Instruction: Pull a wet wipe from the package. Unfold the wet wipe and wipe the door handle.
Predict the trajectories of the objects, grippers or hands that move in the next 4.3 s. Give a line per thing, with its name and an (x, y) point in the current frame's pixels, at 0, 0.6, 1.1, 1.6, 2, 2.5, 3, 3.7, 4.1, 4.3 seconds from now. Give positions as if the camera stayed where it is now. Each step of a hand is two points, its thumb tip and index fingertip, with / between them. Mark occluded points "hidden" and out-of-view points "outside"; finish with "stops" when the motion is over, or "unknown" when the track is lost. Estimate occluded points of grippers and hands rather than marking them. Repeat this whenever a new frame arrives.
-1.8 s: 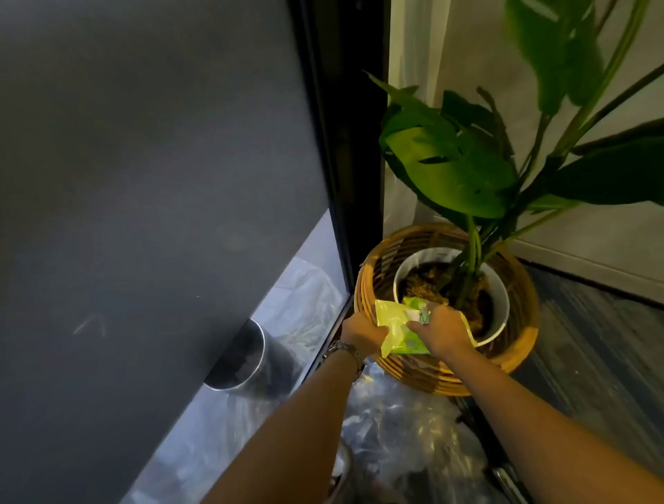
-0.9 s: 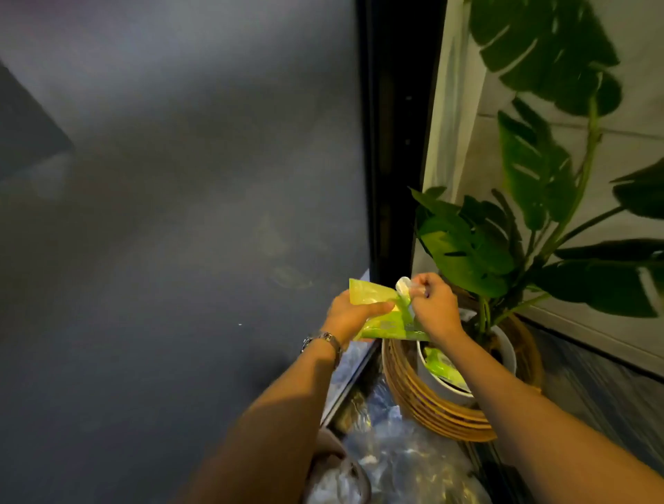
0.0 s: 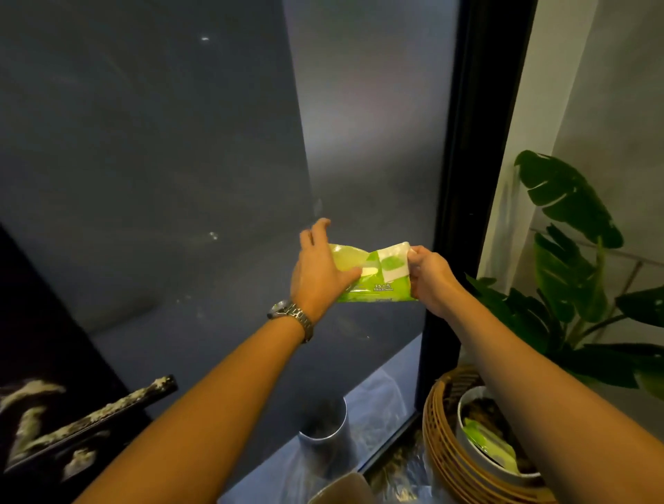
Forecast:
green wet wipe package: (369, 275) (377, 282) (371, 287) (381, 307) (377, 315) (378, 283) (419, 299) (462, 356) (477, 427) (476, 445)
white wet wipe: hidden hidden (368, 265) (318, 281) (298, 335) (343, 342) (360, 351) (395, 375) (403, 389) (406, 393)
left hand: (363, 266)/(334, 224) (373, 265)/(367, 267) (360, 240)/(360, 248) (323, 190)/(329, 194) (375, 284)/(368, 303) (367, 276)/(367, 288) (408, 275)/(412, 297) (447, 346)/(431, 335) (410, 369)/(405, 361) (411, 375)/(410, 373)
right hand: (408, 258)/(397, 257) (406, 258)/(394, 254) (406, 250)/(402, 253) (420, 262)/(419, 269) (402, 256)/(397, 268) (386, 278)/(380, 287) (403, 292)/(407, 285) (454, 359)/(456, 354) (472, 428)/(484, 428) (476, 447)/(482, 453)

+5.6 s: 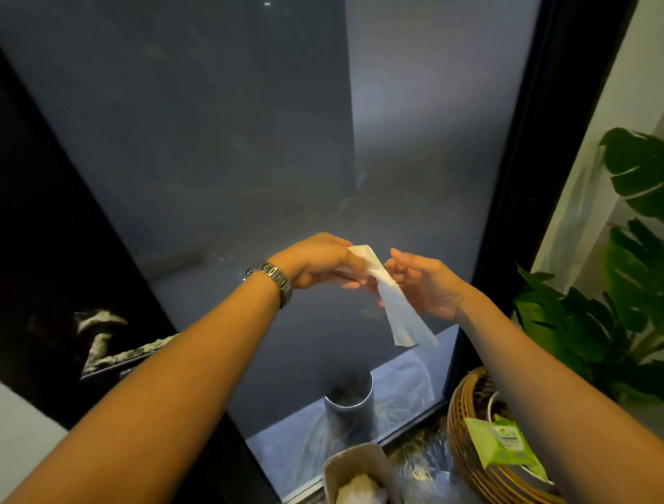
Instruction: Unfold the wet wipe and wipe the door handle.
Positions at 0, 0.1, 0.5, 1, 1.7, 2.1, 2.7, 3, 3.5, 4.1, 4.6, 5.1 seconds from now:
white wet wipe: (394, 299) (366, 295) (318, 256) (311, 231) (254, 226) (222, 250) (105, 260) (41, 257) (78, 298) (73, 307) (89, 299) (122, 298)
left hand: (362, 278)/(369, 269) (349, 281)/(353, 270) (296, 248)/(315, 234) (308, 223)/(315, 222) (240, 203)/(259, 209) (228, 223)/(235, 222) (87, 193)/(105, 207) (5, 200)/outside (99, 295)/(91, 325) (89, 303)/(98, 317) (104, 302)/(112, 316) (133, 304)/(126, 321)
right hand: (381, 262)/(384, 282) (351, 280)/(354, 277) (320, 255)/(326, 248) (305, 223)/(291, 219) (284, 228)/(245, 213) (206, 207)/(185, 224) (173, 254)/(175, 245) (121, 213)/(125, 209) (58, 203)/(12, 163) (50, 217)/(10, 161) stops

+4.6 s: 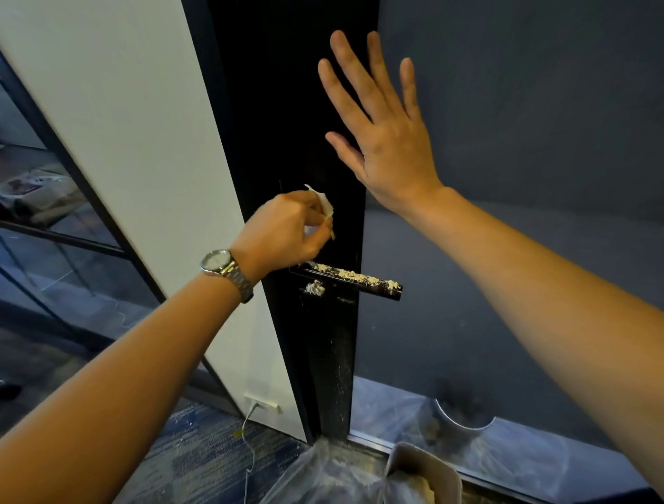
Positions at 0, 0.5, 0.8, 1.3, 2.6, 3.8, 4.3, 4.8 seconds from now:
white wet wipe: (323, 206) (343, 217) (322, 204) (347, 217) (297, 241) (350, 240) (338, 236) (314, 228)
left hand: (333, 216)/(329, 228) (349, 228)/(335, 237) (335, 216)/(321, 235) (343, 226)/(340, 227) (286, 217)/(292, 231) (341, 236)/(335, 233) (339, 221)/(336, 222) (297, 226)/(294, 233)

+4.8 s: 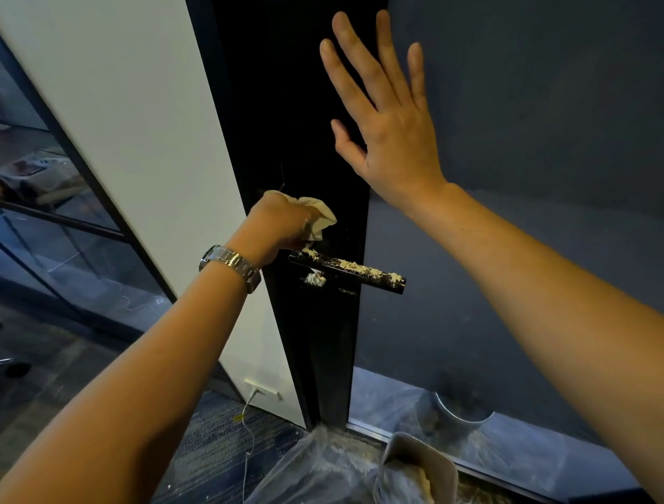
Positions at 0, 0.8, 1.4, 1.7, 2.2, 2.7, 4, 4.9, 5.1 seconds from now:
white wet wipe: (316, 216) (310, 226) (310, 241) (316, 227) (353, 255) (395, 270) (396, 315) (398, 299) (395, 297)
left hand: (299, 214)/(295, 221) (308, 223)/(291, 224) (308, 234)/(301, 238) (309, 240)/(301, 221) (341, 254)/(344, 248) (384, 275)/(385, 267) (420, 302)/(408, 309) (417, 283)/(398, 283) (391, 276)/(392, 275)
right hand: (341, 102)/(335, 35) (341, 106)/(331, 37) (341, 112)/(332, 42) (340, 114)/(331, 43) (340, 116)/(333, 45) stops

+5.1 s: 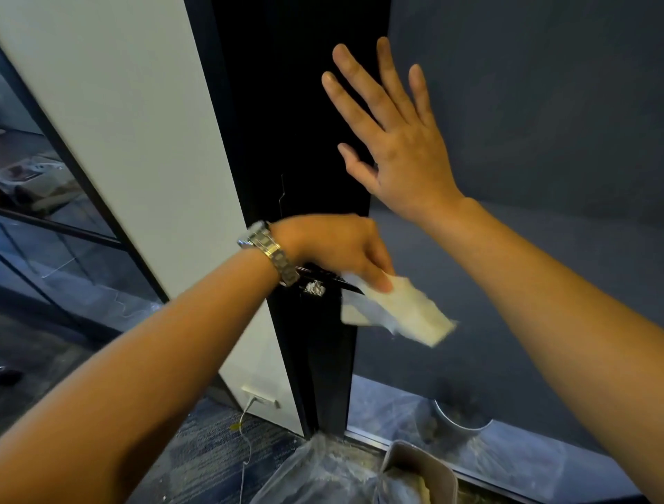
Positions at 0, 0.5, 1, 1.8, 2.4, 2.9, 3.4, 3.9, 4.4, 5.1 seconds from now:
white wet wipe: (396, 309) (377, 299) (398, 315) (375, 297) (333, 266) (329, 241) (326, 243) (338, 245) (337, 250) (319, 245)
left hand: (392, 287)/(393, 286) (396, 294)/(389, 275) (418, 291)/(395, 305) (386, 259)/(361, 288) (314, 235)/(326, 228) (306, 209)/(306, 204) (315, 221)/(311, 215) (328, 222)/(330, 215) (329, 222)/(332, 214) (304, 217)/(302, 212)
right hand: (343, 131)/(335, 64) (343, 132)/(334, 67) (343, 132)/(334, 67) (346, 131)/(335, 66) (339, 150)/(333, 70) (336, 159)/(335, 72) stops

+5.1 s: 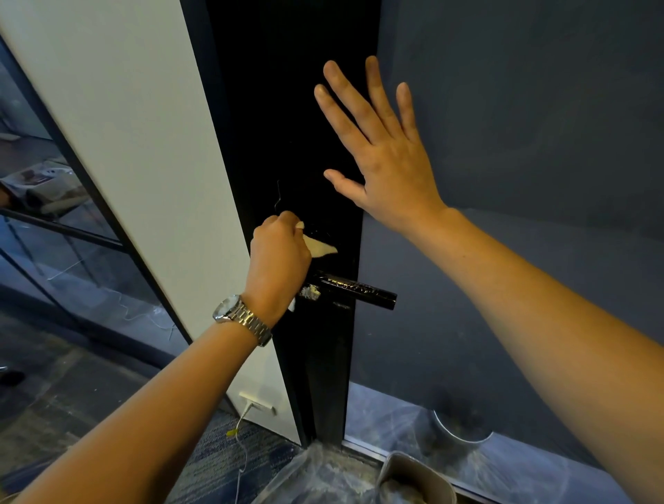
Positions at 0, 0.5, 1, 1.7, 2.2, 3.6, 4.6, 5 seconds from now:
white wet wipe: (313, 249) (315, 256) (303, 284) (294, 279) (268, 243) (308, 257) (274, 224) (310, 241)
left hand: (298, 221)/(297, 216) (303, 216)/(294, 211) (294, 235)/(299, 236) (291, 227)/(286, 221) (323, 237)/(333, 232) (291, 238)/(297, 242) (341, 240)/(339, 234) (306, 222)/(295, 214)

